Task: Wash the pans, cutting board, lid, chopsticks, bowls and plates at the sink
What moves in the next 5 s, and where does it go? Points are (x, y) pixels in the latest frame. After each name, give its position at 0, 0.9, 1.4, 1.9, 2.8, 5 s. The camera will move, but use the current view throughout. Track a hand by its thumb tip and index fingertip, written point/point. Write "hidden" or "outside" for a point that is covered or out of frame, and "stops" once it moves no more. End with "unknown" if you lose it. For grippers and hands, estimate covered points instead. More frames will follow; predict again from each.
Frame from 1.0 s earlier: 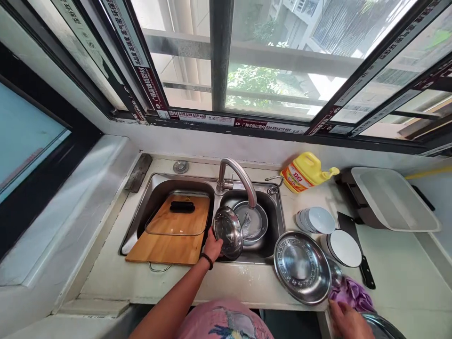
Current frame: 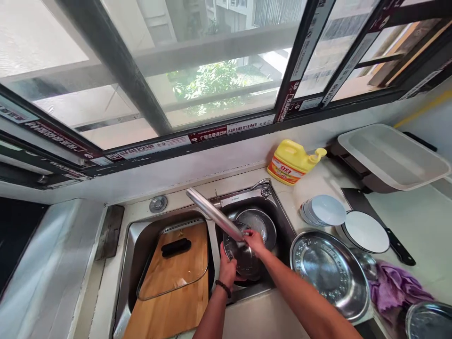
smaller stainless steel plate: (242, 251) (248, 255) (230, 254) (239, 252) (233, 236) (237, 239)
gray scrubbing cloth: (244, 237) (231, 246) (251, 236) (238, 224) (231, 255) hidden
left hand: (239, 260)/(223, 244) (240, 264)/(223, 240) (227, 259)/(209, 239) (235, 259)/(222, 237) (232, 247)/(216, 232) (221, 235)/(216, 233)
right hand: (243, 232)/(243, 229) (231, 249)/(225, 244) (253, 237)/(252, 228) (241, 231)/(238, 222) (233, 258)/(228, 245) unknown

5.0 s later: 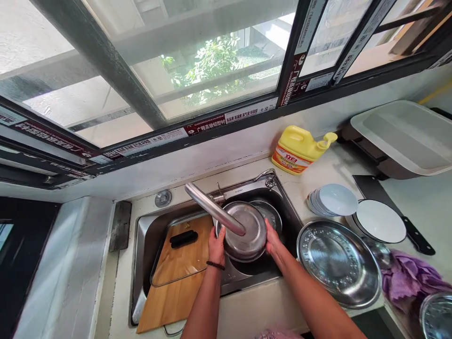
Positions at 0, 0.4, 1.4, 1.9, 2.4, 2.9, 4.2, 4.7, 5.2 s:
smaller stainless steel plate: (242, 231) (235, 231) (244, 242) (250, 228) (260, 224) (253, 229) outside outside outside
deep stainless steel plate: (338, 263) (338, 263) (338, 263) (338, 263) (338, 263) (338, 263) (347, 268) (340, 264) (250, 246)
gray scrubbing cloth: hidden (256, 229) (236, 211) hidden hidden hidden (266, 249) hidden hidden
left hand: (226, 227)/(221, 225) (228, 236)/(230, 236) unknown

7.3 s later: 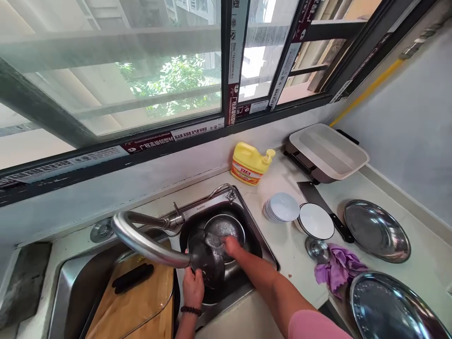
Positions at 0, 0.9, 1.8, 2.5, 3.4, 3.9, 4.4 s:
deep stainless steel plate: (206, 259) (220, 258) (220, 265) (219, 252) (206, 260) (212, 252) (214, 253)
gray scrubbing cloth: (221, 246) (203, 248) (212, 243) hidden (202, 251) (240, 234) (241, 249)
left hand: (197, 267)/(185, 250) (206, 262)/(201, 253) (204, 266)/(199, 254) unknown
right hand: (224, 244)/(220, 243) (208, 251)/(205, 243) (209, 247)/(207, 242) (233, 230)/(232, 239) (204, 262)/(201, 256) (239, 228)/(240, 225) (240, 229)/(241, 238)

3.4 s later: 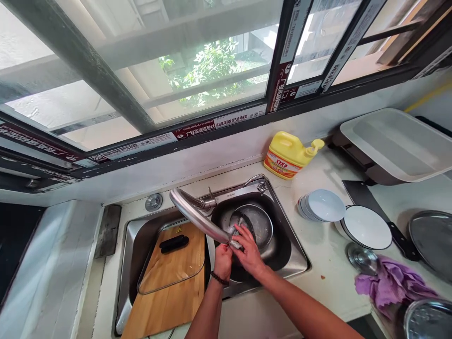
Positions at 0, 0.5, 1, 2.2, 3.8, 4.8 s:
deep stainless steel plate: (236, 243) (242, 237) (243, 238) (254, 240) stops
gray scrubbing cloth: (235, 234) (268, 224) (269, 234) (287, 213) (269, 215) hidden
left hand: (237, 244)/(236, 242) (234, 249)/(233, 244) (232, 243)/(228, 244) (310, 224)/(284, 210) (262, 209)/(258, 218) (323, 201)/(317, 196)
right hand: (233, 244)/(231, 238) (268, 220)/(269, 218) (270, 221)/(270, 230) (305, 198)/(289, 202) (276, 222)/(276, 209) (307, 207)/(292, 209)

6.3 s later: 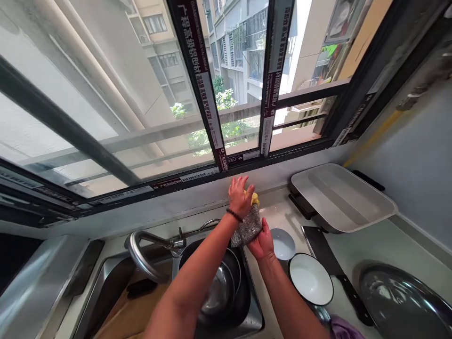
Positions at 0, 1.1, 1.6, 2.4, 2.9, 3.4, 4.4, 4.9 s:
deep stainless steel plate: (216, 287) (215, 292) (200, 289) (192, 325) (185, 321) (185, 312) (191, 302) (176, 292)
gray scrubbing cloth: (246, 228) (235, 276) (207, 275) (190, 284) hidden hidden (186, 293) (193, 307)
left hand: (252, 187)/(248, 181) (207, 281)/(201, 289) (177, 283)/(187, 289) (167, 312)/(173, 329) (152, 332)/outside (151, 315)/(160, 323) (162, 299)/(173, 298) (148, 300)/(166, 293)
right hand: (261, 216)/(249, 212) (245, 263)/(239, 264) (201, 286)/(201, 270) (189, 285)/(183, 283) (197, 272)/(198, 276) (199, 267)/(204, 275) (180, 296)/(177, 279) (194, 297)/(200, 274)

